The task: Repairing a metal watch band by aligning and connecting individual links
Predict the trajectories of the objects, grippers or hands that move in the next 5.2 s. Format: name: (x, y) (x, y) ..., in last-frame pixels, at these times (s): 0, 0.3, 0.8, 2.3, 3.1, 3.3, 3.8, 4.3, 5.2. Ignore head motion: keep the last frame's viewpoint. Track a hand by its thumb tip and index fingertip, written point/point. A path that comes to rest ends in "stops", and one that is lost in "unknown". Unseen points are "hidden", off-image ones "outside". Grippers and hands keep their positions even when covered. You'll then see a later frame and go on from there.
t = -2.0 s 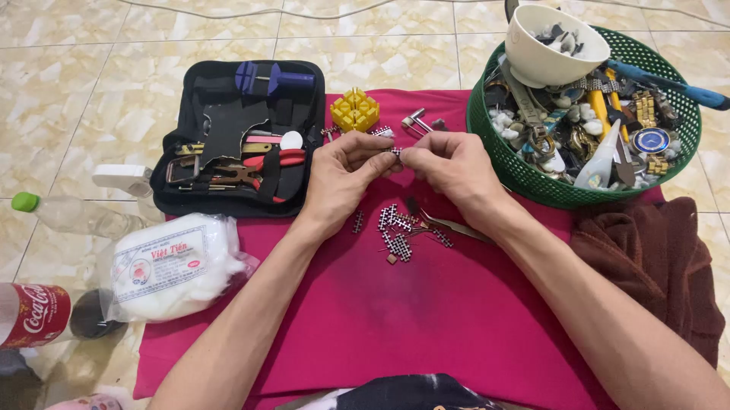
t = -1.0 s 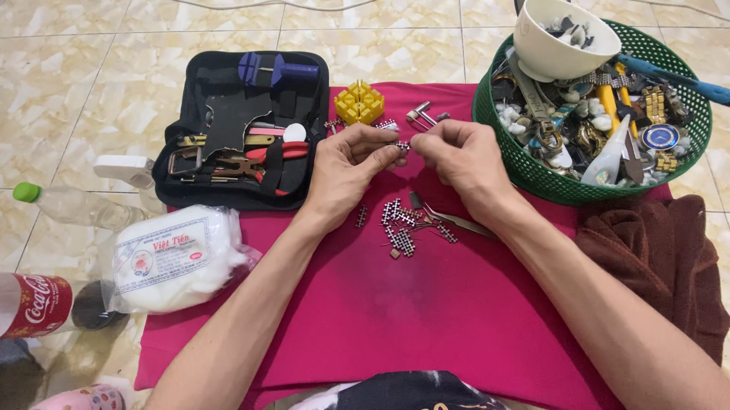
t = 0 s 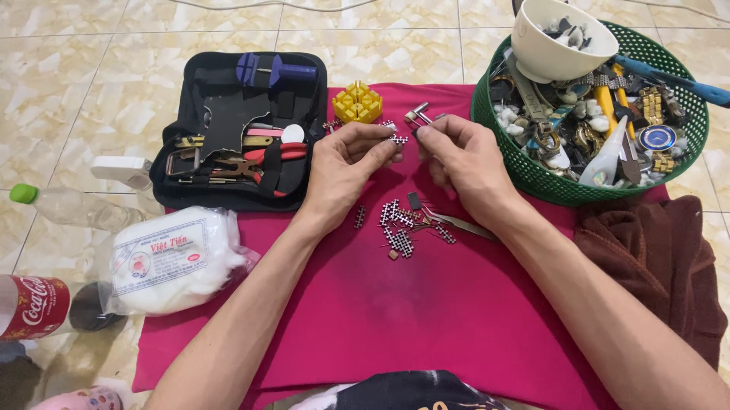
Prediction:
small dark sandpaper piece: (415, 132) (408, 140) (409, 138) (413, 136) (399, 146) (402, 143) (411, 135) (403, 144) hidden
left hand: (393, 143)/(394, 129) (393, 144)/(393, 126) (391, 144)/(389, 132) (399, 150)/(393, 138) (396, 152)/(392, 140) (400, 151)/(395, 140) (399, 149)/(395, 137) (401, 151)/(397, 140) (405, 154)/(401, 143)
right hand: (421, 134)/(417, 143) (417, 141)/(411, 145) (416, 137)/(415, 148) (416, 134)/(420, 146) (402, 147)/(408, 158) (412, 139)/(419, 151) (416, 133)/(419, 146) (406, 139)/(415, 156) (413, 135)/(420, 151)

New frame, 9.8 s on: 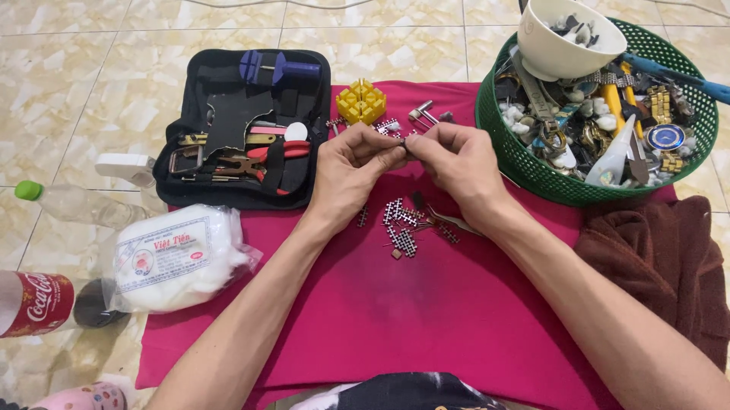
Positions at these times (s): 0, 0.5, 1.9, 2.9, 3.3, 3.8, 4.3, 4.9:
small dark sandpaper piece: (404, 143) hidden hidden hidden (407, 149) (408, 149) (407, 146) (418, 136)
right hand: (407, 143)/(413, 158) (412, 136)/(415, 154) (409, 139)/(418, 154) (414, 135)/(421, 153) (410, 141)/(417, 158) (408, 141)/(419, 157) (410, 140)/(419, 155) (419, 132)/(426, 148)

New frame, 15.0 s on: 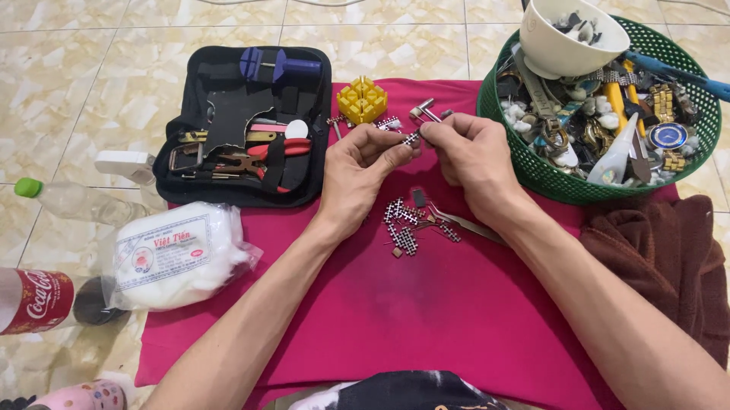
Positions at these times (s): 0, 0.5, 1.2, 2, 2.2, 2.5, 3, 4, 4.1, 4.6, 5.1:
left hand: (412, 146)/(406, 134) (410, 146)/(405, 134) (412, 144)/(406, 133) (408, 146)/(403, 134) (409, 146)/(404, 133) (411, 145)/(406, 132) (411, 146)/(406, 134) (411, 144)/(405, 132) (409, 145)/(404, 134) (405, 140)/(398, 131) (399, 136)/(394, 128)

